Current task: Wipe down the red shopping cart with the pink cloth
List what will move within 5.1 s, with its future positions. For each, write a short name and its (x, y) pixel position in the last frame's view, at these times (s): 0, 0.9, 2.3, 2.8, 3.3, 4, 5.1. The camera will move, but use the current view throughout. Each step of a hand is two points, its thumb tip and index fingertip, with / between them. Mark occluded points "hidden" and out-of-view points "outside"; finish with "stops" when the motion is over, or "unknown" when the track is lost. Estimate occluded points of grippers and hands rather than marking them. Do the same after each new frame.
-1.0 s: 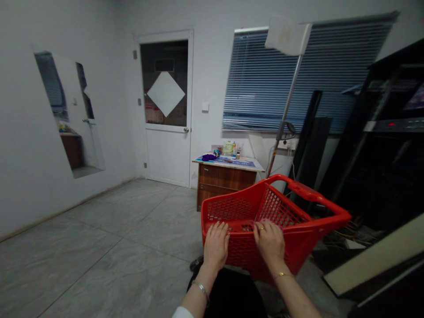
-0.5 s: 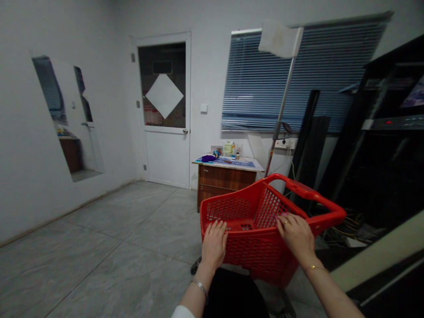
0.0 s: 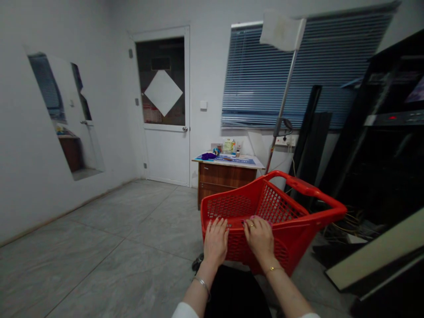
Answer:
pink cloth: (254, 219) (260, 217) (286, 209) (249, 218) (292, 207) (258, 215) (284, 210)
right hand: (247, 223)/(247, 221) (253, 221)/(252, 221) (281, 213)/(282, 212) (243, 222)/(243, 223) (289, 207)/(293, 210) (254, 220)/(253, 219) (280, 211)/(281, 211)

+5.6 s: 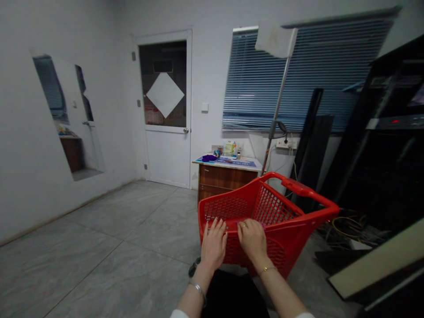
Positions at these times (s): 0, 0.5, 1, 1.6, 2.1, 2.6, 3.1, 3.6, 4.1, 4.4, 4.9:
pink cloth: (258, 224) (293, 208) (247, 222) (286, 211) (246, 221) (282, 213) (260, 218) (274, 218) (271, 216) (288, 210) (245, 220)
right hand: (242, 224)/(242, 227) (292, 209)/(295, 212) (236, 228)/(236, 226) (280, 211)/(284, 217) (240, 226)/(239, 225) (274, 216)/(276, 218) (257, 222)/(255, 221) (258, 221)/(257, 221) (268, 219)/(267, 218) (280, 215)/(281, 214) (241, 227)/(239, 225)

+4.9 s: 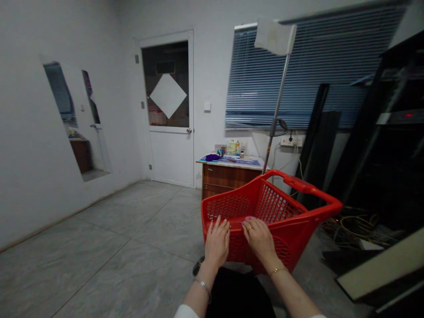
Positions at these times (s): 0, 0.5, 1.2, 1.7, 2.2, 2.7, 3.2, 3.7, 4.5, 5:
pink cloth: (250, 219) (293, 210) (294, 208) (253, 219) (295, 208) (246, 220) (292, 209) (246, 220) (260, 219) (293, 209)
right hand: (245, 226)/(243, 224) (283, 214)/(284, 214) (291, 209)/(295, 211) (247, 225)/(246, 223) (290, 211)/(292, 211) (238, 226)/(236, 224) (288, 213)/(288, 209) (239, 227)/(236, 224) (253, 224)/(251, 222) (288, 213)/(288, 212)

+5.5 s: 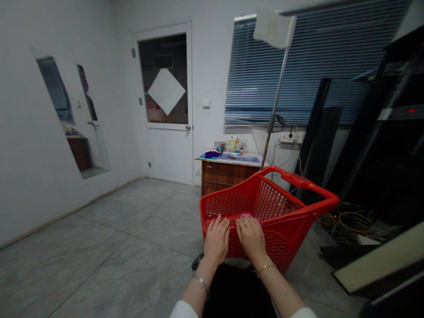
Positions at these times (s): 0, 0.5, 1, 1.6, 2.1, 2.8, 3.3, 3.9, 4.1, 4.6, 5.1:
pink cloth: (246, 216) (297, 201) (246, 217) (293, 203) (248, 217) (258, 214) (276, 209) (247, 215) (256, 213) (271, 210) (263, 212)
right hand: (240, 223)/(238, 221) (294, 203)/(298, 205) (238, 223)/(236, 222) (285, 206)/(288, 208) (244, 221)/(242, 221) (251, 218)/(250, 218) (274, 213)/(273, 211) (239, 221)/(237, 219) (254, 218)/(252, 216) (263, 215)/(263, 214) (261, 216)/(260, 214)

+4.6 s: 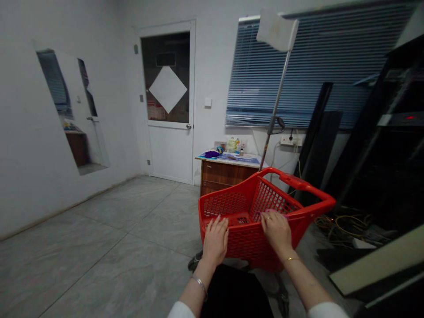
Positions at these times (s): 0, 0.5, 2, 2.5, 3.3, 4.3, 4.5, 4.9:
pink cloth: (271, 212) (263, 213) (251, 216) (289, 204) (272, 210) (290, 205) (287, 207) (247, 217)
right hand: (263, 217)/(262, 215) (260, 218)/(259, 216) (246, 223)/(244, 218) (283, 212)/(282, 207) (269, 215)/(267, 212) (284, 209)/(285, 207) (280, 212)/(280, 209) (243, 225)/(239, 220)

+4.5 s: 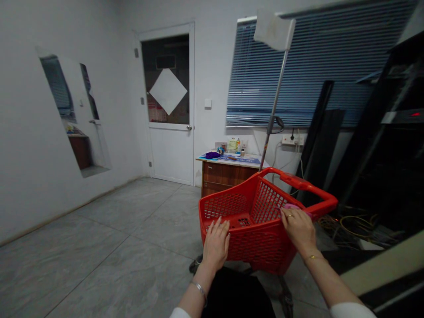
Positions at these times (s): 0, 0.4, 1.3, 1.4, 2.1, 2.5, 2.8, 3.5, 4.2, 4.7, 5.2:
pink cloth: (289, 208) (248, 218) (247, 217) (248, 218) (273, 212) (245, 218) (290, 205) (264, 214) (254, 216) (296, 202) (248, 217)
right hand: (281, 213)/(281, 210) (244, 227)/(240, 221) (243, 227)/(238, 221) (245, 227)/(241, 221) (266, 219)/(263, 215) (243, 228)/(239, 222) (284, 212)/(283, 208) (263, 221)/(258, 216) (249, 225)/(246, 219) (290, 209)/(289, 206) (244, 225)/(240, 219)

